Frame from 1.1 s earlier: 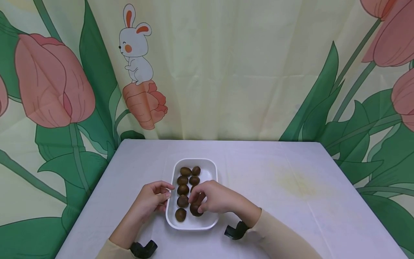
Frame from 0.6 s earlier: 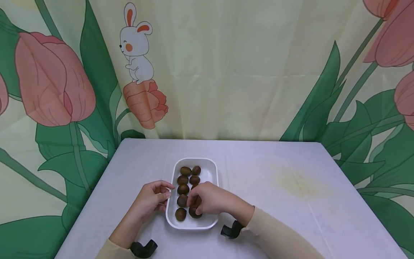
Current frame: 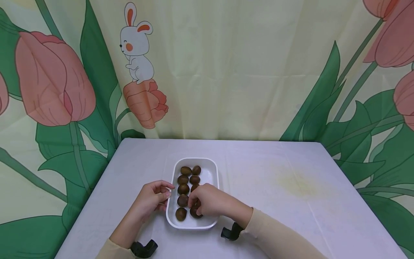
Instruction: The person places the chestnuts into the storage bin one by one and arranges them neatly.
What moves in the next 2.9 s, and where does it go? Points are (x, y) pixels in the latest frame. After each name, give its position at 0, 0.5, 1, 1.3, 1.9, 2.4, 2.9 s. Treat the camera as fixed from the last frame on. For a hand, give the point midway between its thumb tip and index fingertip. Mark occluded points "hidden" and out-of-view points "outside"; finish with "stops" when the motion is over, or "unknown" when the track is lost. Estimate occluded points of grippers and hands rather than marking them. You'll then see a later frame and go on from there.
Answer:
right hand: (197, 213) (197, 210) (198, 200) (200, 196) (199, 200) (198, 198) (201, 193)

